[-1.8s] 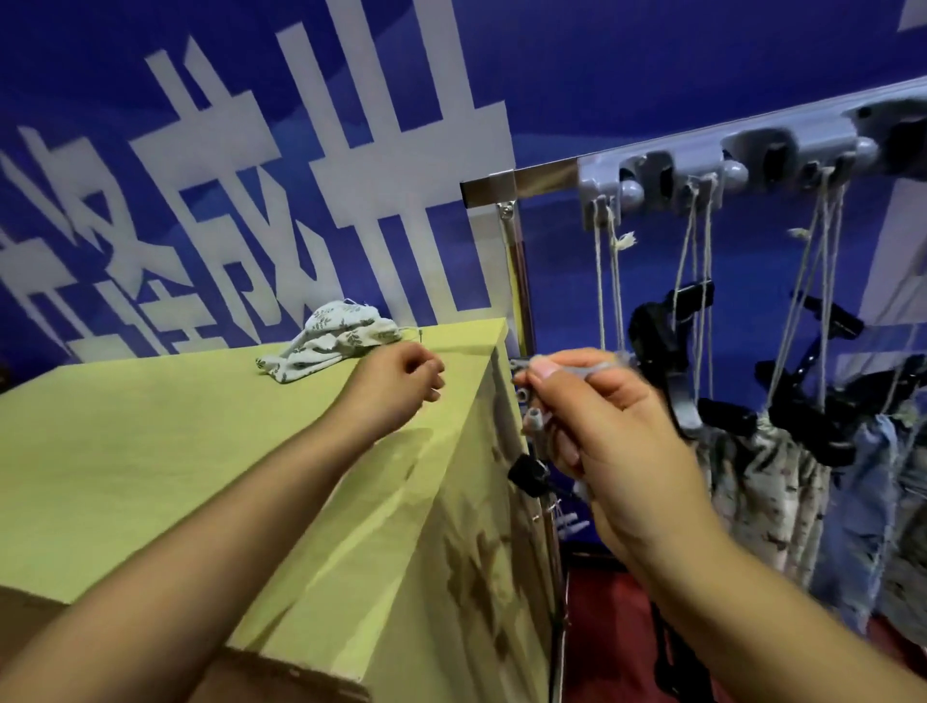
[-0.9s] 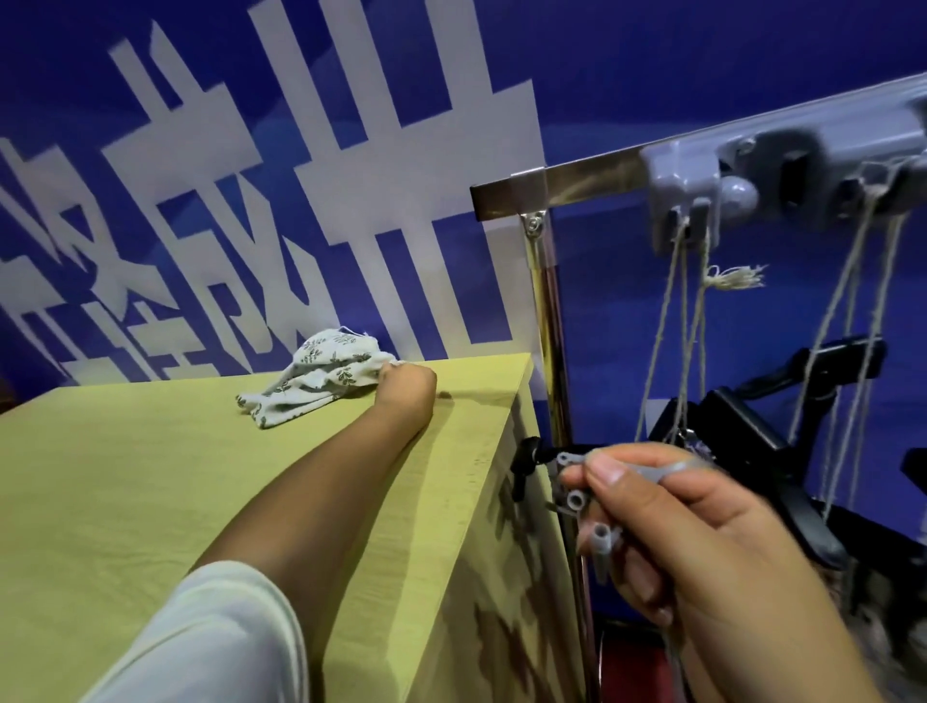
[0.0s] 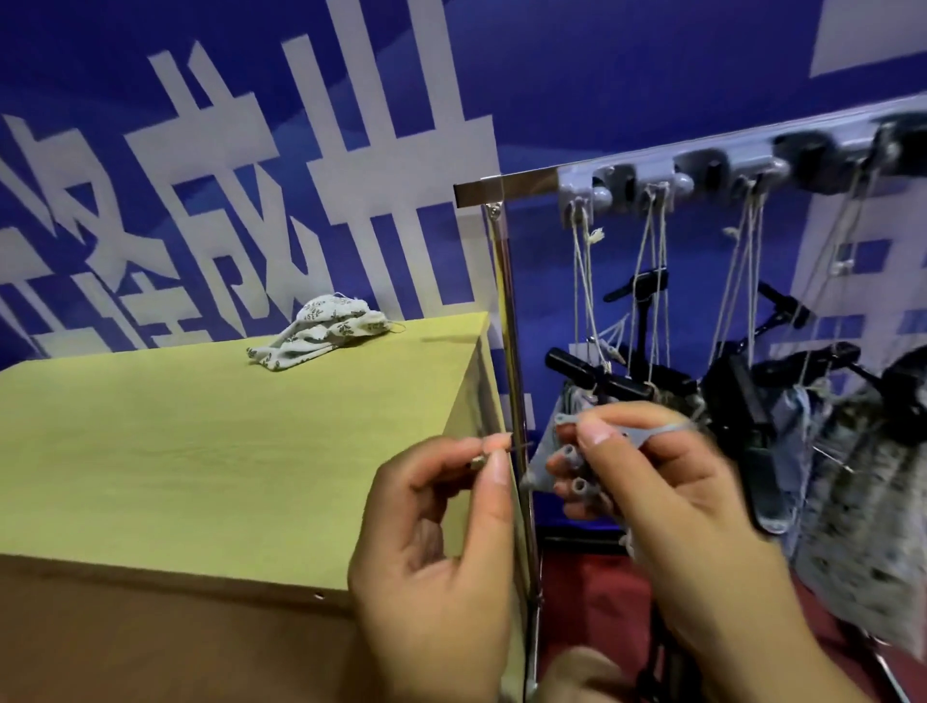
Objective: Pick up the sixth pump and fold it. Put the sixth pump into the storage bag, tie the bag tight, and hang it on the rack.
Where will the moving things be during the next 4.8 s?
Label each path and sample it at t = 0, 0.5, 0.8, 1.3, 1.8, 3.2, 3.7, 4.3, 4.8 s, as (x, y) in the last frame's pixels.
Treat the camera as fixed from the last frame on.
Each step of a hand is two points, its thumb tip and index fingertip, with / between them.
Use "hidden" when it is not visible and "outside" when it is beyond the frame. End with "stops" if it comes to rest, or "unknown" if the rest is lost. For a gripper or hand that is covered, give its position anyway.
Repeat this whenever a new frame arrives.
black hand pump: (669, 652) outside outside (677, 693) (694, 691) (480, 353) hidden hidden (513, 277)
white leaf-print drawstring bag: (319, 332) (319, 332) (319, 332) (319, 332) (319, 332) (319, 332) hidden hidden (323, 476)
small metal inflation needle: (492, 455) (532, 461) (536, 460) (533, 461) (542, 477) hidden hidden hidden hidden
left hand: (509, 451)/(497, 435) (528, 461)/(536, 459) (533, 464)/(536, 457) (531, 466)/(540, 457) (556, 519)/(546, 463) (498, 282)/(503, 316) unknown
right hand: (551, 421)/(556, 422) (566, 447)/(556, 466) (579, 464)/(552, 458) (566, 475)/(533, 461) (561, 485)/(526, 488) (464, 466)/(467, 409) unknown

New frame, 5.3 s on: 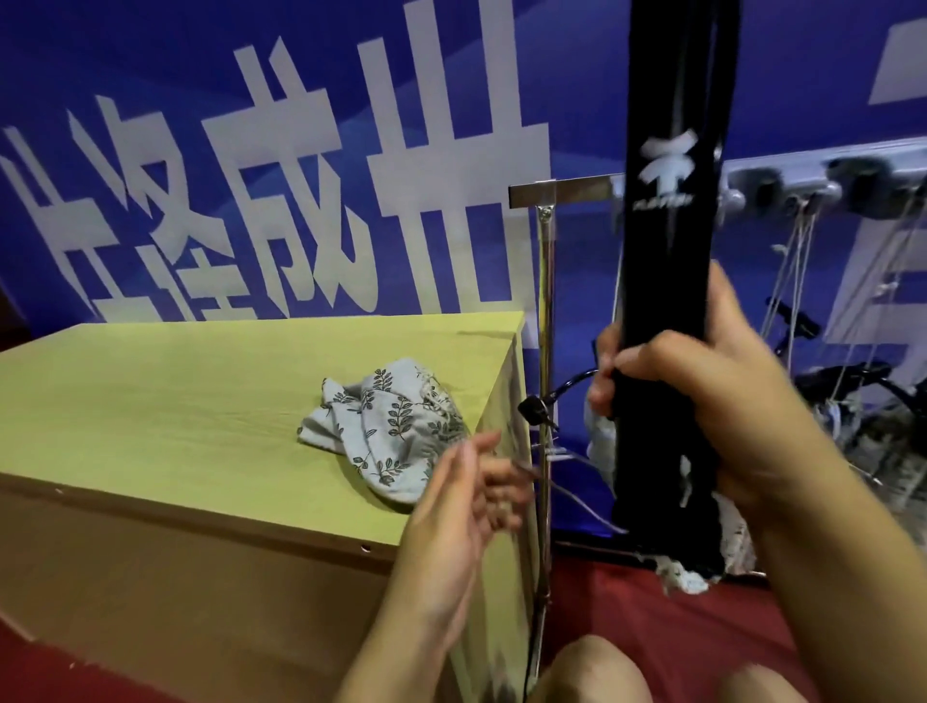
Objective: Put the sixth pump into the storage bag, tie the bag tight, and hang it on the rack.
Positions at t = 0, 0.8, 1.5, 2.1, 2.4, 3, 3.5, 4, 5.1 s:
black hand pump: (669, 268) (668, 323) outside outside outside outside outside outside (813, 520)
white leaf-print drawstring bag: (388, 431) (391, 424) (893, 573) (909, 593) (878, 572) (850, 572) (767, 561) (872, 620) (868, 627)
left hand: (476, 440)/(513, 432) (438, 446)/(430, 427) (887, 373)/(889, 381) (722, 471)/(761, 469) (656, 451)/(676, 450) (724, 504)/(702, 479) (732, 435)/(754, 450) (914, 512)/(910, 473) (768, 465)/(801, 435)
right hand: (616, 367)/(626, 279) (609, 396)/(642, 327) (865, 412)/outside outside outside outside outside (905, 438)/(917, 397) outside/(922, 491)

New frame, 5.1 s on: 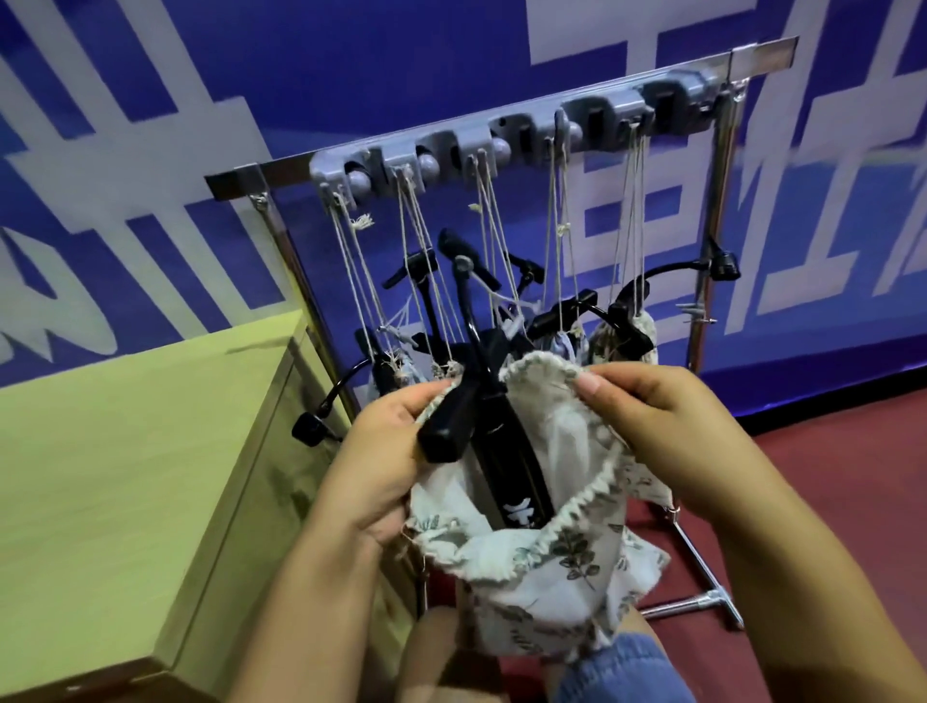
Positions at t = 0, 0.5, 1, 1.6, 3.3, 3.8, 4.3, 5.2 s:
black hand pump: (504, 464) (538, 463) (557, 448) (464, 461) (361, 479) (374, 435) (386, 395) (711, 358)
white leaf-print drawstring bag: (536, 551) (537, 551) (565, 539) (464, 559) (386, 547) (430, 531) (471, 516) (767, 374)
left hand: (473, 422)/(485, 389) (482, 406)/(503, 355) (434, 447)/(452, 464) (277, 434)/(316, 416) unknown
right hand: (574, 372)/(566, 411) (504, 431)/(511, 396) (533, 405)/(558, 379) (589, 435)/(584, 436) (609, 439)/(565, 391) unknown

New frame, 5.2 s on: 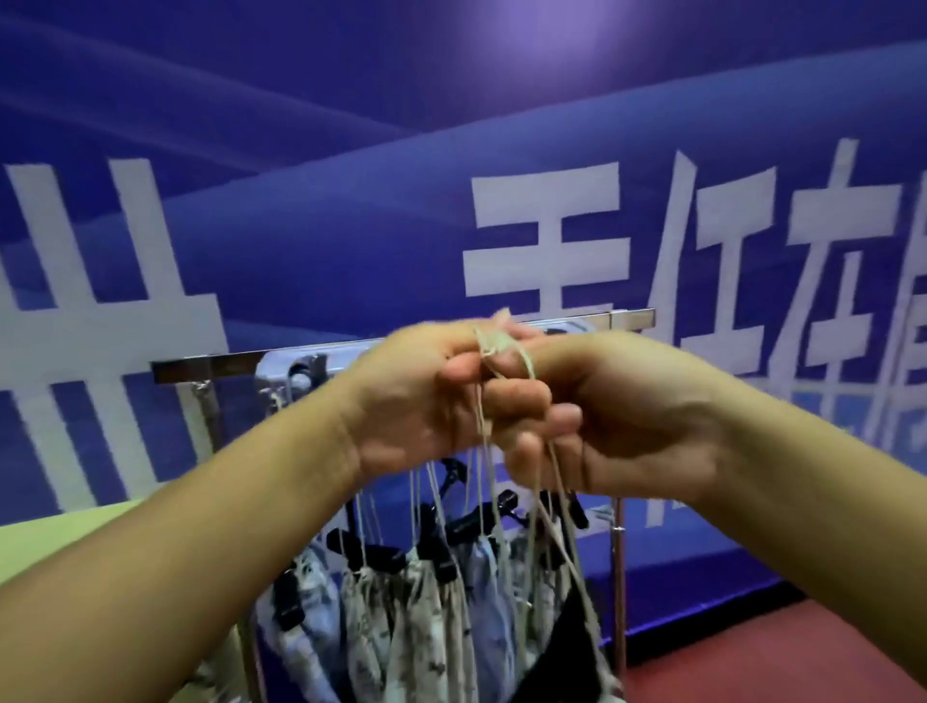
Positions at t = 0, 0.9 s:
black hand pump: (562, 659) (604, 473)
white leaf-print drawstring bag: (605, 684) (621, 520)
left hand: (524, 333)/(543, 358) (566, 382)/(569, 400)
right hand: (471, 367)/(453, 375) (601, 356)/(600, 375)

